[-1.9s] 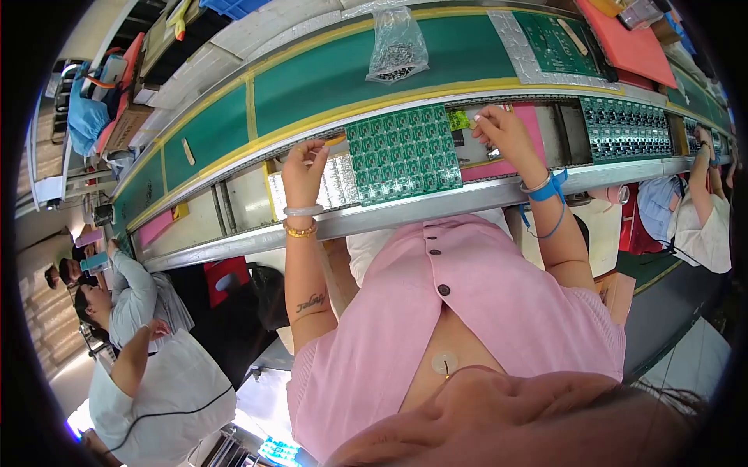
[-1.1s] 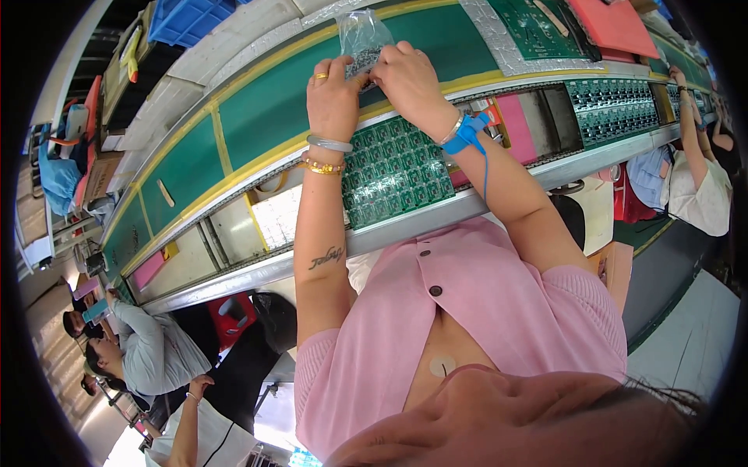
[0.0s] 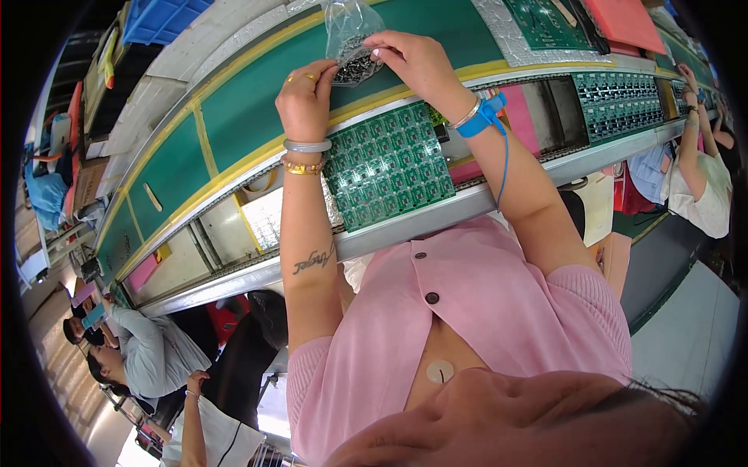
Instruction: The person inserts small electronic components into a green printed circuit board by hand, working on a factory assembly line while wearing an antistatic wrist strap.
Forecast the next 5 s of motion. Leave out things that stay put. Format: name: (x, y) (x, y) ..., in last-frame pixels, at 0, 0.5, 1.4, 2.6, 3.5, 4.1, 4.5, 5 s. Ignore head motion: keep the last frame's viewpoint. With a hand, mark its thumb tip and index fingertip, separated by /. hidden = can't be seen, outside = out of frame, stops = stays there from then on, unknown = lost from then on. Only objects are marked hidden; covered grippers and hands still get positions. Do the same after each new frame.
left hand: (335, 69)/(334, 64) (334, 72)/(330, 65) (293, 120)/(291, 111) (323, 138)/(321, 131) (328, 139)/(327, 133) (337, 113)/(325, 105) (330, 114)/(322, 111) (309, 140)/(304, 135)
right hand: (378, 52)/(374, 46) (389, 53)/(388, 48) (425, 103)/(425, 96) (361, 65)/(366, 57) (366, 57)/(366, 52) (338, 93)/(337, 102) (332, 106)/(334, 116) (367, 60)/(369, 56)

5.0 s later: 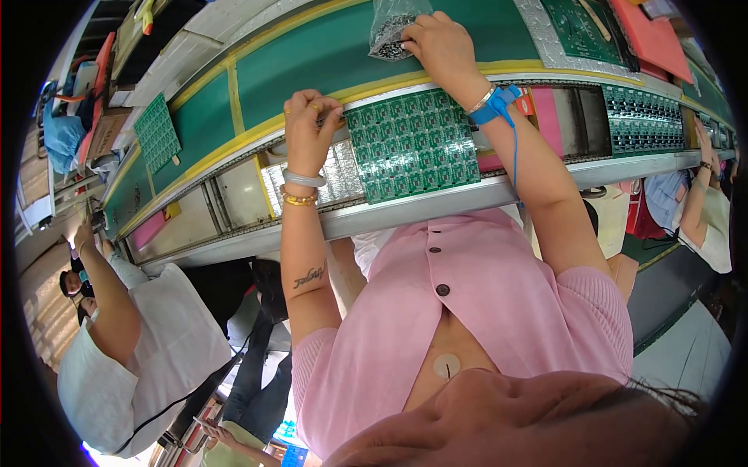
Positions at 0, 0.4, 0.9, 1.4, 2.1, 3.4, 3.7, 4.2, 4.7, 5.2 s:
left hand: (340, 112)/(335, 106) (347, 116)/(344, 111) (353, 106)/(346, 95) (360, 98)/(354, 92) (373, 106)/(371, 102) (383, 45)/(383, 40) (381, 46)/(382, 40) (349, 122)/(345, 116) (349, 131)/(348, 124) (351, 133)/(350, 125)
right hand: (407, 42)/(409, 39) (405, 37)/(405, 32) (378, 68)/(375, 71) (381, 68)/(385, 69) (404, 42)/(405, 38) (462, 106)/(465, 100) (460, 108)/(463, 102) (408, 53)/(407, 48) (400, 48)/(404, 44) (405, 45)/(407, 39)

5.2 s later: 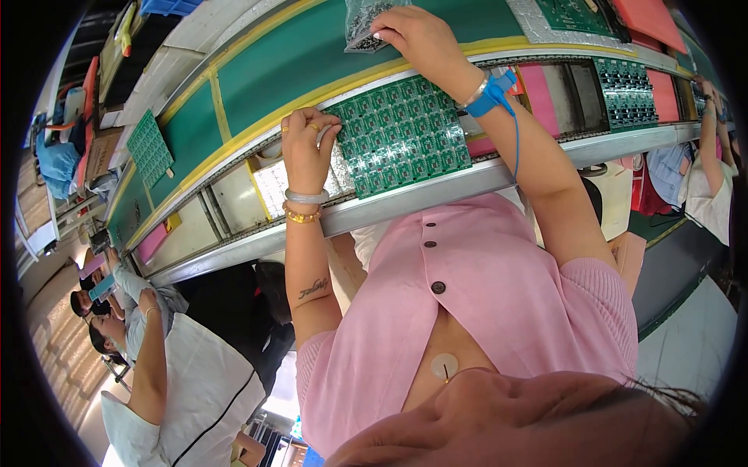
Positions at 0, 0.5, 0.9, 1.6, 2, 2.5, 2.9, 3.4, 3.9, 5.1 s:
left hand: (337, 129)/(335, 120) (368, 47)/(363, 41) (369, 46)/(362, 43) (366, 41)/(356, 39) (341, 84)/(341, 76) (348, 117)/(343, 113) (353, 119)/(347, 114) (346, 108)/(339, 99) (368, 47)/(364, 42) (350, 91)/(349, 86)
right hand: (380, 35)/(381, 29) (424, 84)/(430, 78) (429, 94)/(433, 90) (423, 63)/(427, 53) (386, 30)/(389, 28) (379, 38)/(385, 33) (377, 31)/(379, 27) (390, 33)/(392, 27) (423, 90)/(418, 84) (392, 40)/(391, 35)

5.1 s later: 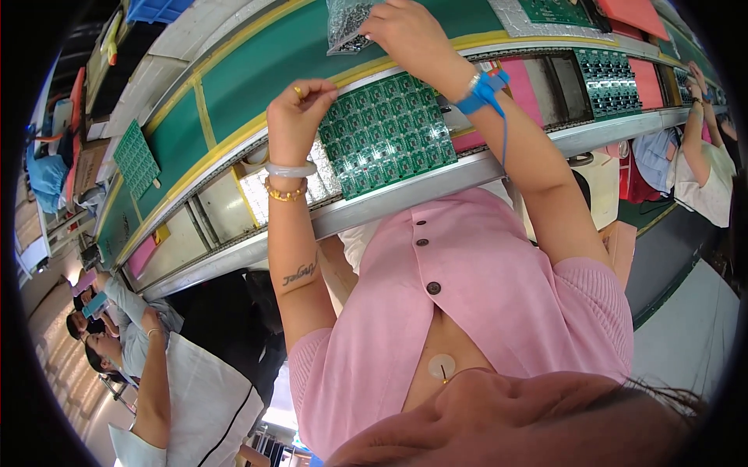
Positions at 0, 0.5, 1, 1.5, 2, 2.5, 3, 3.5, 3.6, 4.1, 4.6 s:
left hand: (332, 93)/(331, 87) (346, 113)/(343, 107) (348, 114)/(344, 110) (354, 50)/(352, 45) (357, 48)/(353, 44) (357, 46)/(353, 43) (349, 49)/(345, 45) (341, 42)/(340, 38) (341, 44)/(340, 40) (332, 40)/(331, 36) (332, 41)/(329, 38)
right hand: (373, 40)/(372, 35) (360, 35)/(363, 31) (367, 28)/(360, 25) (389, 73)/(385, 67) (387, 101)/(385, 96) (384, 105)/(383, 99) (359, 47)/(359, 39) (359, 38)/(359, 32) (360, 52)/(361, 47) (370, 108)/(369, 103) (370, 110)/(369, 105)

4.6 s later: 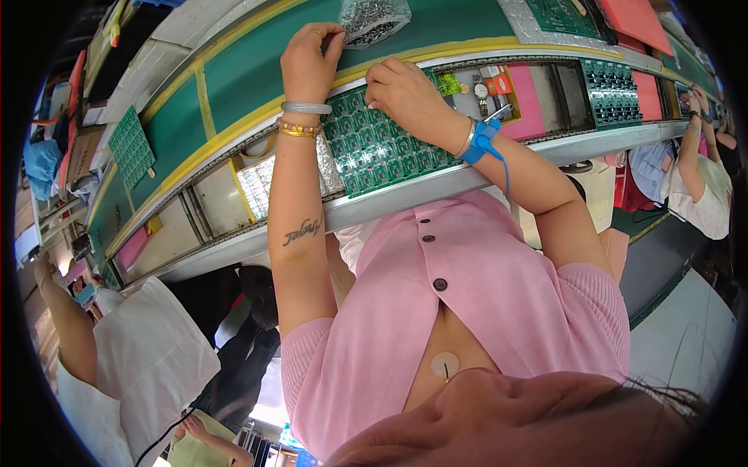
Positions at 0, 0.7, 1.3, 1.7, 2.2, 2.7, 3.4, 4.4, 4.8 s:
green circuit board with black components: (611, 93) (611, 93) (611, 93) (628, 98) (657, 100) (673, 102) (697, 110) stops
left hand: (343, 35)/(339, 31) (339, 35)/(335, 30) (319, 53)/(317, 49) (305, 152)/(304, 156) (312, 158)/(312, 152) (314, 166)/(312, 161) (332, 168)/(323, 166) (336, 166)/(336, 154) (337, 166)/(337, 150)
right hand: (376, 106)/(375, 102) (368, 110)/(362, 102) (537, 127)/(539, 113) (574, 108)/(579, 98) (614, 98)/(615, 93) (631, 93)/(635, 93) (599, 161)/(598, 168) (573, 182)/(580, 180) (545, 174)/(552, 177)

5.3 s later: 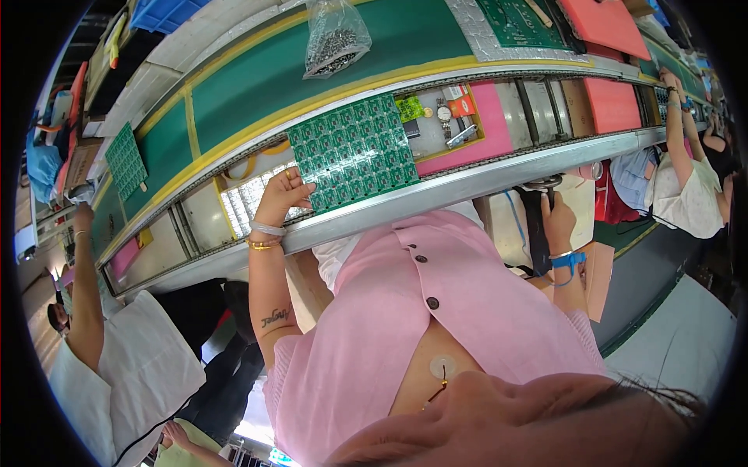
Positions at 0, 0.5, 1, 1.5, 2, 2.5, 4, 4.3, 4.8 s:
left hand: (313, 186)/(314, 175) (312, 188)/(312, 176) (313, 186)/(313, 176) (313, 189)/(314, 175) (349, 139)/(344, 130) (356, 128)/(351, 122) (348, 121)/(347, 112) (344, 112)/(341, 105) (345, 105)/(340, 98)
right hand: (544, 195)/(552, 200) (532, 197)/(533, 196) (528, 197)/(535, 195) (546, 198)/(549, 197) (478, 141)/(481, 132) (382, 127)/(381, 122) (402, 89)/(402, 85) (398, 109)/(399, 104) (388, 119)/(388, 113)

